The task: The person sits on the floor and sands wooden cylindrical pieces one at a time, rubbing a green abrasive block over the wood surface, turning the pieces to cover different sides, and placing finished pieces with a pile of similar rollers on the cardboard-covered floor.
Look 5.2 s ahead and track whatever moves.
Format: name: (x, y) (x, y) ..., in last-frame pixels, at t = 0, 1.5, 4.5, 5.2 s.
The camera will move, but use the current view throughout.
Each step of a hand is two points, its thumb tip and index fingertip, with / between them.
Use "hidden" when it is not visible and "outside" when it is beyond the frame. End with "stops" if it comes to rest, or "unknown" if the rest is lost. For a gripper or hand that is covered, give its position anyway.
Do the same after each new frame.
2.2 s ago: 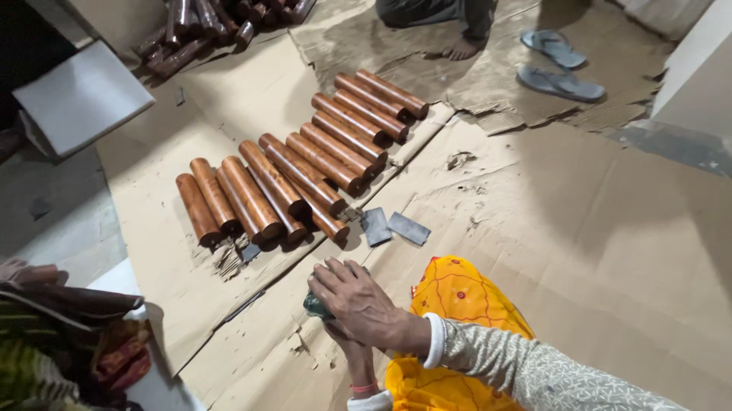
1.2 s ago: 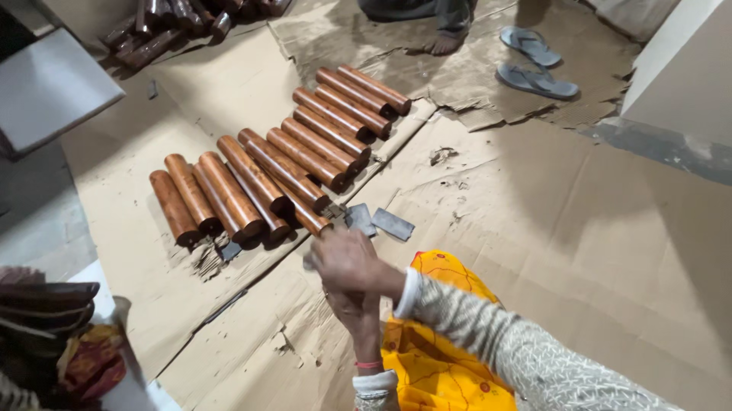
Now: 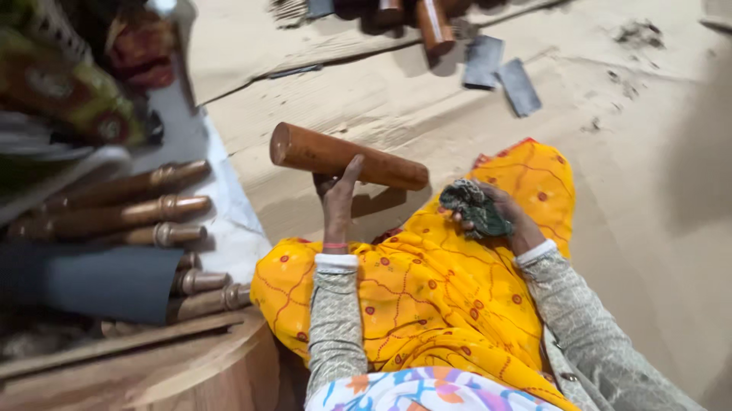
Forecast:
green abrasive cloth pad: (475, 209) outside hidden (547, 148)
polished brown wooden cylinder: (349, 158) outside hidden outside
left hand: (358, 157)/(333, 143) (367, 126)/(368, 120) (340, 152)/(335, 153) (344, 160)/(338, 161)
right hand: (468, 184)/(442, 197) outside (506, 102)/(472, 121) (569, 106)/(520, 114)

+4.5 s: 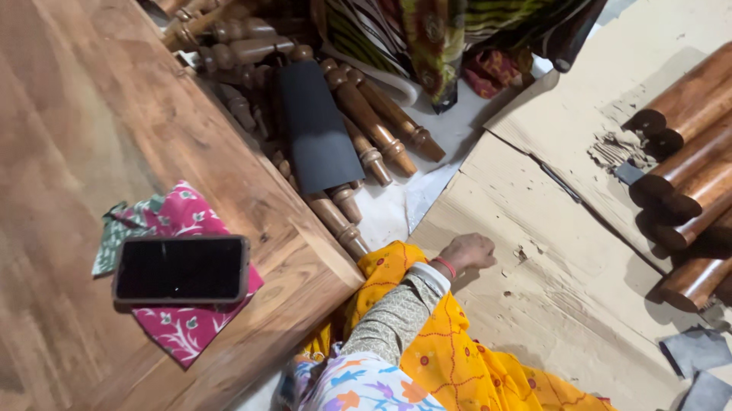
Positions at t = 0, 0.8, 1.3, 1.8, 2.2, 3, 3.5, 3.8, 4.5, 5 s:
green abrasive cloth pad: hidden outside outside (576, 285) (501, 194) (527, 316) (512, 315) (509, 346) (682, 410) outside
polished brown wooden cylinder: hidden hidden (571, 219) (540, 227) (548, 227) (544, 373) (541, 388) (510, 385) outside outside
left hand: (501, 260)/(493, 254) (501, 269)/(492, 262) (495, 248)/(490, 248) (456, 196)/(466, 203) (456, 184)/(464, 187) (487, 268)/(506, 278) (541, 339)/(533, 270) (525, 363)/(503, 277) outside/(614, 352) outside/(638, 378)
right hand: (666, 404)/(616, 374) outside outside (584, 271)/(586, 258) (483, 220)/(501, 174) (512, 327)/(544, 307) (533, 331)/(511, 323) (521, 340)/(503, 337) (687, 394)/(696, 382) outside

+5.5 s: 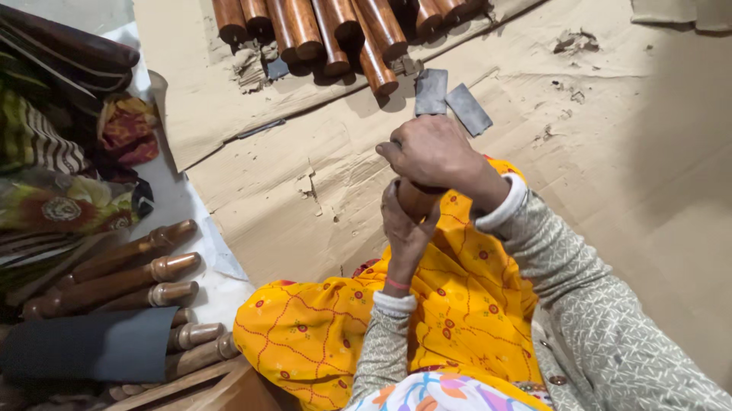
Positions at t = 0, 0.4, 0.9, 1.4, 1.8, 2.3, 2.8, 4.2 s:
green abrasive cloth pad: (458, 223) (426, 230) (382, 239) (403, 190) (419, 152) (397, 149) (405, 161) (495, 177)
polished brown wooden cylinder: (419, 196) (315, 222) (363, 213) (382, 200) (399, 189) (395, 181) (402, 189) (465, 108)
left hand: (437, 201)/(395, 178) (374, 218)/(348, 208) (361, 226)/(373, 199) (421, 244)/(397, 207) (435, 180)/(396, 160) (430, 185)/(393, 160) (425, 196)/(388, 176) (369, 210)/(373, 200)
right hand: (382, 152)/(400, 154) (355, 194)/(354, 197) (378, 269)/(381, 237) (413, 287)/(412, 272) (404, 158)/(410, 149) (389, 156)/(385, 147) (414, 156)/(415, 140) (471, 160)/(469, 144)

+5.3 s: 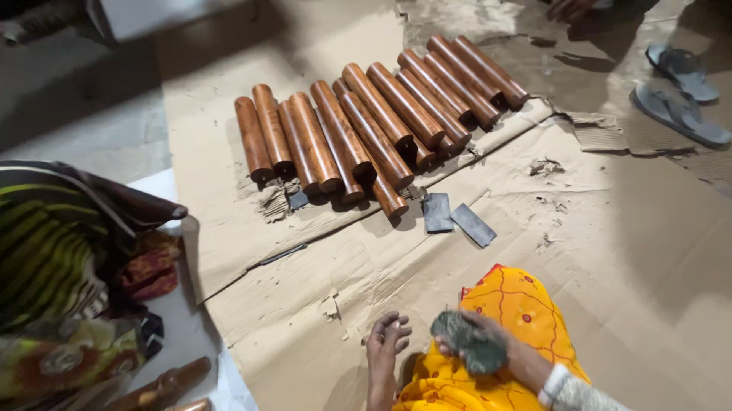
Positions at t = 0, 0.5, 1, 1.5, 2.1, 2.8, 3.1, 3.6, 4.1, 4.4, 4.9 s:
green abrasive cloth pad: (469, 340) outside (450, 364) (500, 313) (476, 306) (475, 305) (481, 309) (477, 306) stops
left hand: (395, 319)/(396, 311) (368, 311)/(369, 300) (349, 315)/(358, 304) (262, 325)/(268, 315) (289, 304)/(292, 297) (287, 307)/(287, 300) (278, 325)/(274, 314) (272, 331)/(268, 322) (286, 324)/(285, 317) (288, 324)/(289, 318) (301, 317)/(301, 311)
right hand: (460, 306)/(436, 324) outside (467, 369)/(442, 351) (502, 295)/(471, 284) (485, 301)/(450, 297) (476, 301)/(445, 294) (477, 303)/(450, 292) (474, 304)/(446, 289) stops

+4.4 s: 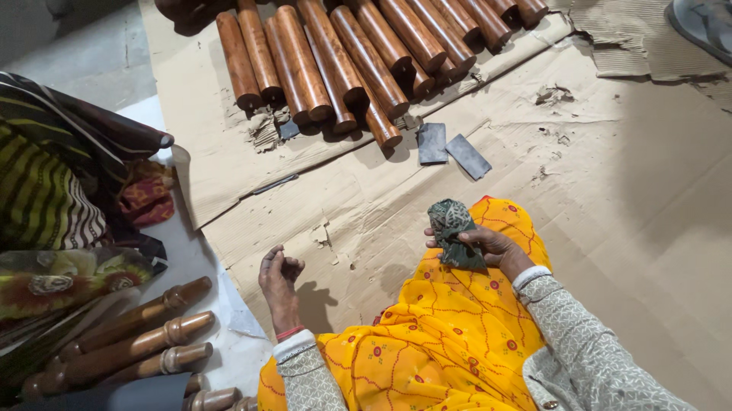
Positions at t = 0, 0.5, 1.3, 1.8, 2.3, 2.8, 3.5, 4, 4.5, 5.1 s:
green abrasive cloth pad: (455, 233) (456, 232) (461, 237) (456, 235) (461, 235) (457, 219) (356, 220) (334, 232) (359, 210) (361, 208)
polished brown wooden cylinder: outside outside outside (285, 218) (324, 256) (352, 231) (334, 268) (357, 248) (384, 238) (399, 247)
left hand: (277, 247)/(278, 241) (289, 241)/(289, 235) (291, 240)/(287, 234) (317, 198)/(286, 182) (298, 295)/(276, 272) (350, 251)/(326, 234) (317, 288)/(286, 247) (319, 231)/(275, 222) (351, 219)/(319, 199) (352, 206)/(343, 199)
right hand: (459, 235)/(430, 220) (457, 236)/(431, 219) (462, 230)/(433, 223) (461, 230)/(430, 222) (472, 235)/(439, 231) (479, 183)/(436, 189) (358, 211)/(359, 225) (334, 228)/(329, 227) (367, 220)/(356, 218) (362, 230)/(360, 217)

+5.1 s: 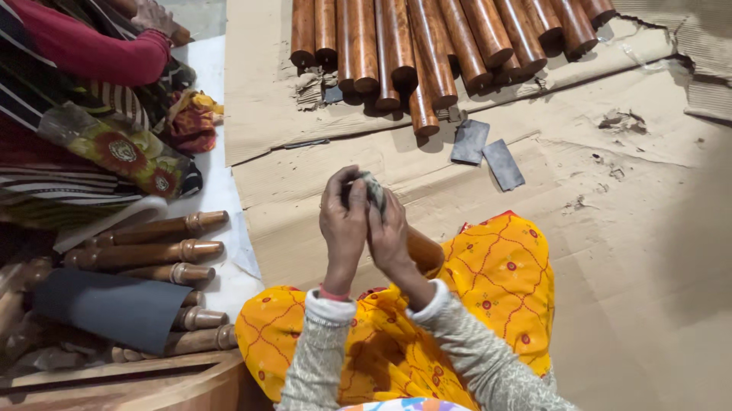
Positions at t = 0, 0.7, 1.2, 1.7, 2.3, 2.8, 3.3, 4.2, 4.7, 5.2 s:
green abrasive cloth pad: (372, 190) (380, 227) (377, 202) (433, 242) (453, 262) (423, 230) (437, 217) (437, 281) (442, 309) (480, 236)
polished brown wooden cylinder: (403, 237) (395, 258) (377, 235) (455, 254) (456, 275) (387, 229) (414, 230) (373, 211) (371, 276) (445, 178)
left hand: (360, 185)/(354, 176) (347, 210)/(340, 179) (354, 228)/(327, 190) (454, 277)/(420, 215) (458, 292)/(460, 242) (402, 232)/(397, 214) (368, 228)/(391, 218) (402, 218)/(365, 201) (323, 262)/(349, 220) (366, 256)/(369, 238)
right hand: (365, 211)/(369, 198) (386, 241)/(383, 233) (378, 225)/(382, 204) (436, 237)/(432, 243) (468, 258)/(456, 270) (424, 229)/(416, 227) (426, 231)/(433, 206) (449, 300)/(422, 253) (434, 360)/(401, 296) (459, 250)/(461, 215)

